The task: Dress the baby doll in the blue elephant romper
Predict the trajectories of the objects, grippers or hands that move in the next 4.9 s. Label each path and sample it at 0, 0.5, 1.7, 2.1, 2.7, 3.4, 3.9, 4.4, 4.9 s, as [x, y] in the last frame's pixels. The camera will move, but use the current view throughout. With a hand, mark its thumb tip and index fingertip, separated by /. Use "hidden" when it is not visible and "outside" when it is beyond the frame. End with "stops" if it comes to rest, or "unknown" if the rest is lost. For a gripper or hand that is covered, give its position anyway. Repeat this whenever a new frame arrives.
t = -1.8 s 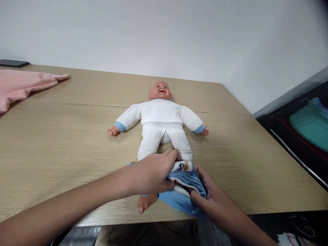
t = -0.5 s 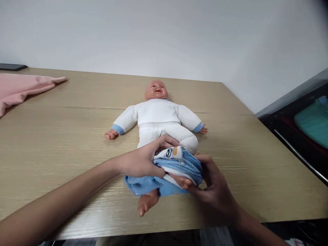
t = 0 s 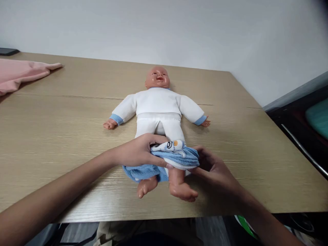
baby doll in white suit: [159, 115] [161, 115] [161, 115] [164, 114] [161, 118] [164, 120] [164, 120] [165, 116] [167, 120]
blue elephant romper: [168, 160] [170, 161] [162, 135] [167, 136] [164, 138] [164, 138] [165, 136] [165, 133] [169, 138]
left hand: [173, 168]/[170, 160] [167, 163]/[168, 146] [145, 111]/[141, 112] [139, 136]/[142, 126] [140, 118]/[142, 117] [144, 113]/[143, 114] [144, 113]/[143, 116] [142, 116]/[144, 112] [142, 117]/[149, 117]
right hand: [186, 167]/[186, 158] [195, 151]/[191, 150] [175, 109]/[178, 113] [186, 132]/[183, 126] [186, 119]/[179, 120] [182, 116]/[179, 116] [181, 116]/[179, 118] [187, 118]/[184, 120] [193, 120]/[186, 119]

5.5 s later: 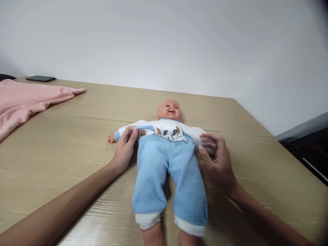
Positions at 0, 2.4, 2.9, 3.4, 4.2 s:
left hand: [138, 128]/[139, 137] [146, 119]/[148, 118] unknown
right hand: [199, 145]/[203, 137] [150, 121]/[155, 121] [149, 119]/[153, 120] [155, 122]/[161, 125] [157, 122]/[162, 126]

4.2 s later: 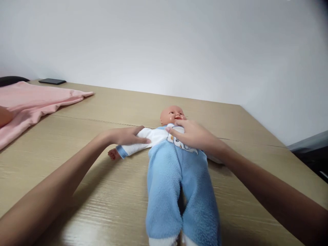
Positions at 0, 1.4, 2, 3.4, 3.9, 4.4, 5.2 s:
blue elephant romper: [180, 175] [174, 171] [182, 171] stops
right hand: [167, 128]/[171, 132] [227, 153]/[232, 142] [201, 146]/[206, 142] unknown

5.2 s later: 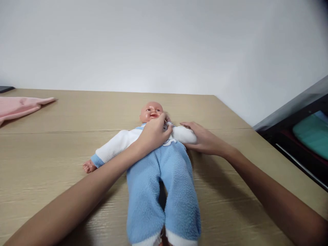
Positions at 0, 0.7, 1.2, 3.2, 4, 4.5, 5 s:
left hand: [170, 125]/[169, 126] [170, 125]/[169, 125] [169, 125]/[168, 124] [135, 134]/[139, 133] [140, 127]/[141, 129] [138, 127]/[145, 130] [137, 129]/[139, 129]
right hand: [182, 145]/[178, 126] [177, 130]/[172, 129] [178, 142]/[167, 127] unknown

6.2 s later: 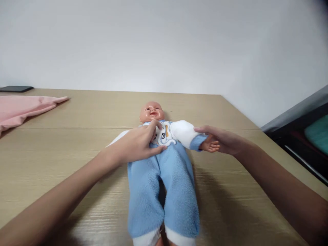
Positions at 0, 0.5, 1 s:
baby doll in white suit: [159, 152] [155, 149] [152, 145]
blue elephant romper: [161, 170] [157, 173] [153, 170]
left hand: [169, 148]/[163, 132] [152, 126]/[149, 120] [127, 118]/[129, 130]
right hand: [191, 128]/[204, 143] [184, 115]/[176, 128] [174, 158]/[172, 145]

